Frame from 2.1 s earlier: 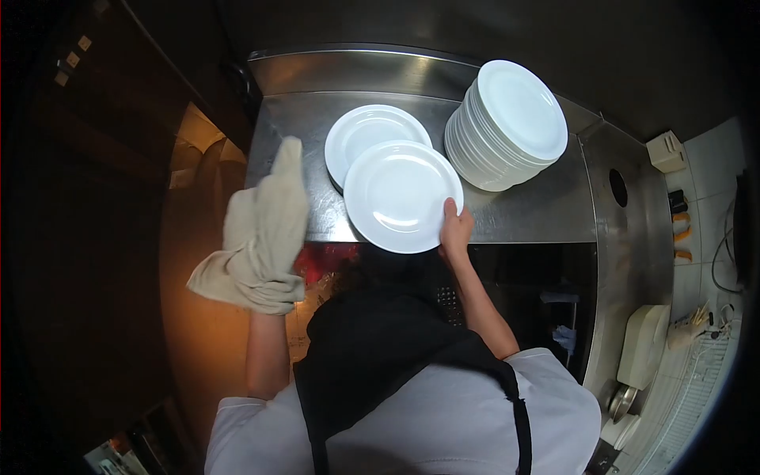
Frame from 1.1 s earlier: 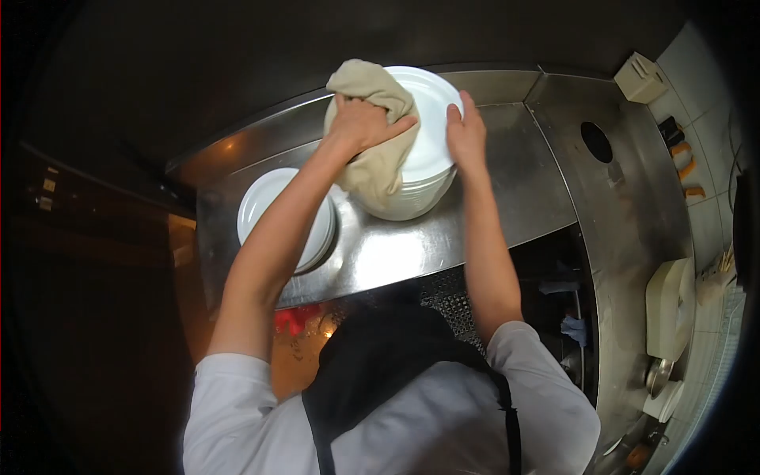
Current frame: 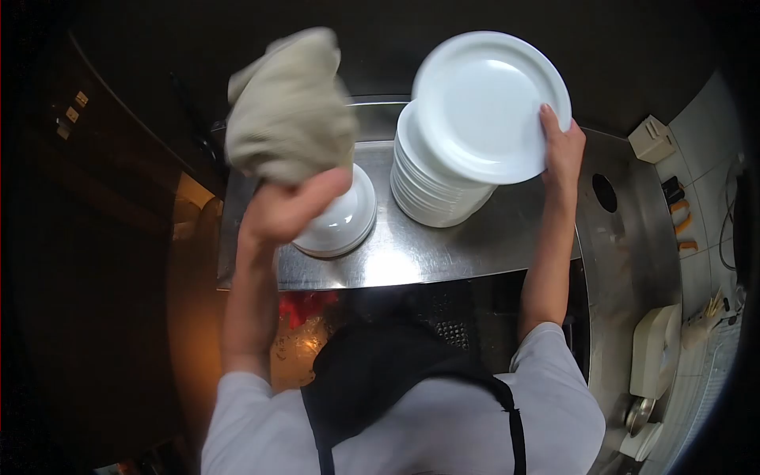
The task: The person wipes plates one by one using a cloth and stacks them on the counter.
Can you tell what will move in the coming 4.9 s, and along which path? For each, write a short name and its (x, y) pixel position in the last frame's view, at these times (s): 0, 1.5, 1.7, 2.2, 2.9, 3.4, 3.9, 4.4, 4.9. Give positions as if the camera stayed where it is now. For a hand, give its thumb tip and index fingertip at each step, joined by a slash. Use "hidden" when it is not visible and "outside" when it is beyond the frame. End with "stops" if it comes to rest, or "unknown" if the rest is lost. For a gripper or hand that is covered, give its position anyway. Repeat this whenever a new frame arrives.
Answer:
beige cloth: (291, 109) (287, 277) (215, 227) (218, 281) (389, 119) (452, 169) (329, 209) (401, 169) (286, 240)
white round plate: (492, 108) (282, 194) (277, 278) (340, 228) (332, 188) stops
white round plate: (433, 145) (433, 145) (433, 145) (433, 145) (433, 145) (456, 138) (490, 140) (361, 214) (316, 178)
left hand: (329, 176)/(337, 131) (246, 245)/(263, 233) (228, 255)/(258, 241) (198, 277)/(213, 258) (420, 121)/(403, 112) (488, 185)/(482, 170) (284, 181)/(315, 161) (381, 168)/(391, 117) (272, 191)/(278, 181)
right hand: (537, 109)/(535, 108) (336, 210)/(344, 200) (332, 252)/(333, 247) (384, 228)/(388, 224) (514, 146)/(519, 142) (518, 134)/(510, 138) (528, 129)/(532, 132) (412, 164)/(419, 143) (386, 183)/(387, 171)

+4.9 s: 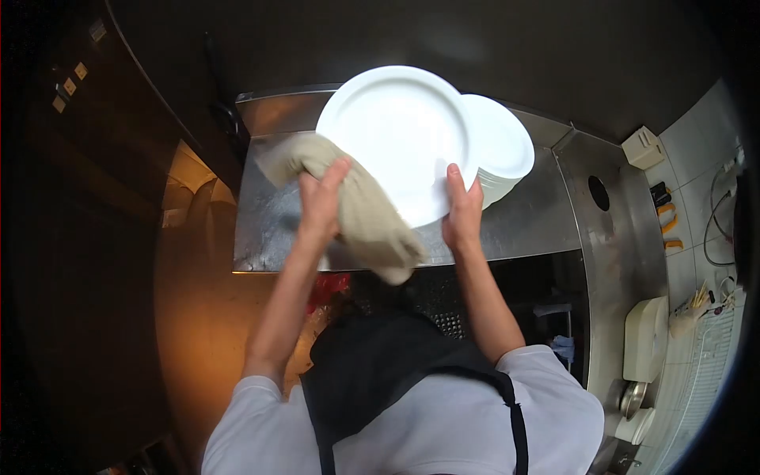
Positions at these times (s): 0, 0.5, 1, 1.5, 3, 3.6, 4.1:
beige cloth: (354, 208) (290, 195) (298, 171) (305, 295) (470, 74) (513, 116) (548, 232)
white round plate: (397, 146) (362, 152) (321, 254) (384, 204) (362, 180) stops
left hand: (348, 154)/(348, 147) (293, 159)/(295, 150) (265, 221)/(314, 211) (275, 267)/(306, 257) (478, 31)/outside (495, 115)/(510, 103) (535, 199)/(536, 203)
right hand: (463, 157)/(455, 149) (429, 158)/(426, 147) (371, 223)/(368, 223) (423, 206)/(423, 205) (510, 108)/(508, 96) (520, 135)/(520, 127) (516, 136)/(523, 133)

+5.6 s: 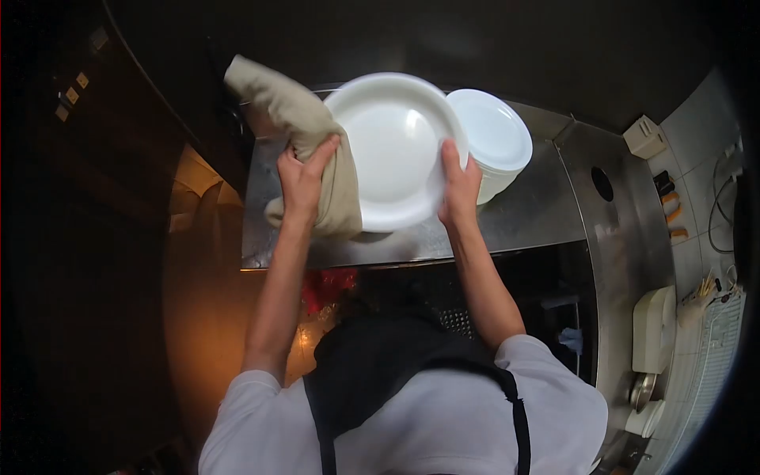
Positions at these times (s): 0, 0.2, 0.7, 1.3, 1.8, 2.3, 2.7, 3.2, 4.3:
beige cloth: (311, 142) (348, 205) (312, 190) (284, 186) (291, 284) (321, 250) (483, 83) (509, 138) (396, 215)
white round plate: (389, 152) (374, 134) (373, 172) (342, 251) (383, 208) (362, 175) stops
white round plate: (488, 129) (488, 129) (488, 129) (488, 129) (488, 129) (488, 129) (488, 129) (488, 127) (526, 122)
left hand: (332, 145)/(329, 138) (347, 176)/(336, 164) (328, 174)/(325, 162) (291, 216)/(330, 208) (258, 262)/(285, 247) (274, 223)/(305, 205) (492, 99)/(476, 75) (523, 161)/(531, 141) (348, 181)/(391, 158)
right hand: (444, 148)/(438, 141) (422, 167)/(420, 156) (425, 185)/(420, 178) (390, 231)/(393, 228) (425, 199)/(426, 199) (401, 181)/(418, 167) (542, 137)/(541, 133) (532, 125)/(518, 126) (561, 120)/(564, 125)

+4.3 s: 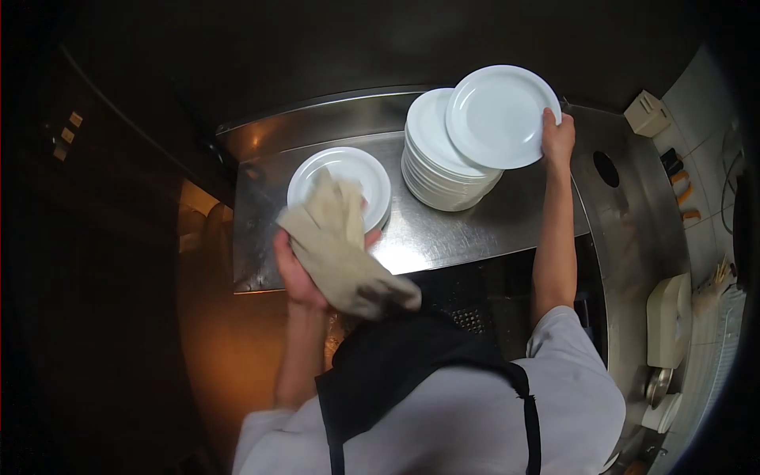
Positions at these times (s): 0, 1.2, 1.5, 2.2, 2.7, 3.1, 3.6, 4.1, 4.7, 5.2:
beige cloth: (338, 249) (270, 252) (295, 240) (297, 310) (328, 292) (345, 290) (354, 277) (354, 278) (345, 285) (344, 286)
white round plate: (503, 116) (301, 176) (311, 170) (348, 195) (339, 191) stops
left hand: (283, 223)/(332, 189) (268, 222)/(264, 207) (312, 232)/(315, 222) (283, 293)/(297, 283) (323, 277)/(330, 271) (341, 277)/(346, 271) (351, 262)/(357, 259) (352, 263)/(357, 260) (342, 270)/(345, 265) (341, 274)/(345, 269)
right hand: (543, 109)/(549, 114) (344, 196)/(340, 189) (363, 184)/(366, 179) (386, 195)/(396, 192) (450, 127)/(445, 104) (448, 138)/(435, 113) (451, 138)/(438, 113) (451, 124)/(448, 98) (462, 130)/(457, 117) (452, 138)/(446, 130)

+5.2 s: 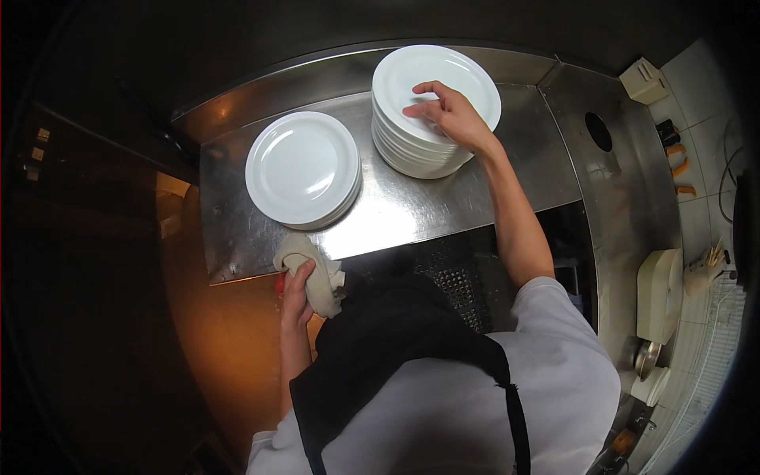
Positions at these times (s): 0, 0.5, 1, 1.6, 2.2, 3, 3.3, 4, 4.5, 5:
beige cloth: (315, 273) (312, 273) (309, 275) (309, 275) (312, 277) (354, 249) (357, 242) (327, 269) (317, 267) (202, 142)
white round plate: (436, 95) (436, 95) (436, 95) (436, 95) (436, 95) (436, 95) (436, 95) (436, 94) (458, 90) (420, 80)
left hand: (310, 262)/(314, 253) (307, 261)/(312, 253) (303, 264)/(307, 254) (302, 263)/(307, 253) (305, 267)/(309, 255) (334, 240)/(353, 233) (334, 229)/(355, 223) (311, 254)/(325, 241) (287, 252)/(312, 236) (138, 159)/(169, 105)
right hand: (424, 102)/(418, 93) (426, 126)/(419, 128) (427, 123)/(426, 135) (421, 72)/(426, 85) (407, 93)/(402, 106) (528, 229)/(528, 225) (545, 153)/(541, 146) (485, 93)/(497, 103) (507, 81)/(503, 91) (485, 70)/(479, 71)

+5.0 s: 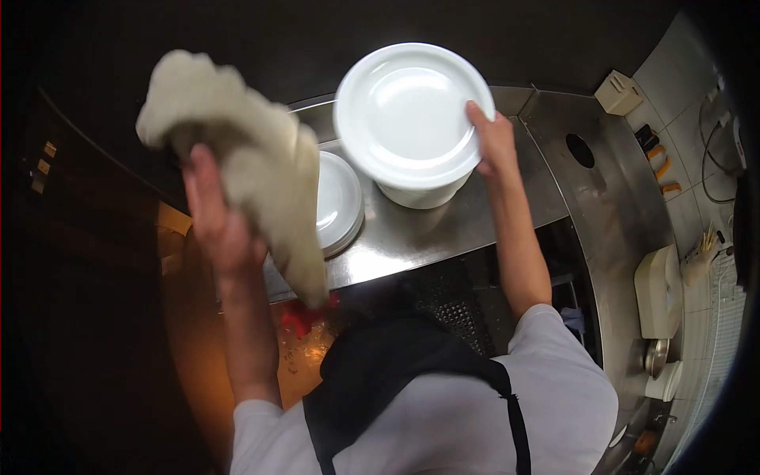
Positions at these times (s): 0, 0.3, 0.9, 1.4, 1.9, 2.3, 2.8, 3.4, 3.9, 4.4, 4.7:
beige cloth: (249, 154) (356, 149) (333, 179) (306, 233) (258, 238) (254, 243) (252, 281) (239, 313) (274, 321) (320, 312) (343, 309)
white round plate: (414, 116) (341, 167) (317, 220) (294, 138) (276, 167) (282, 189) (291, 231) (332, 224) (308, 200) stops
left hand: (195, 158)/(220, 121) (355, 210)/(359, 160) (279, 197)/(280, 163) (286, 204)/(294, 196) (231, 201)/(234, 187) (241, 217)/(243, 208) (211, 245)/(238, 227) (207, 308)/(223, 283) (239, 313)/(254, 290) (280, 305)/(293, 281) (304, 300)/(316, 276)
right hand: (467, 103)/(462, 105) (395, 158)/(392, 149) (327, 209)/(322, 184) (341, 173)/(343, 160) (342, 166)/(335, 154) (340, 189)/(343, 176) (341, 218)/(343, 215) (375, 215)/(377, 212) (348, 191)/(365, 178) (454, 89)/(452, 98) (476, 80)/(475, 91)

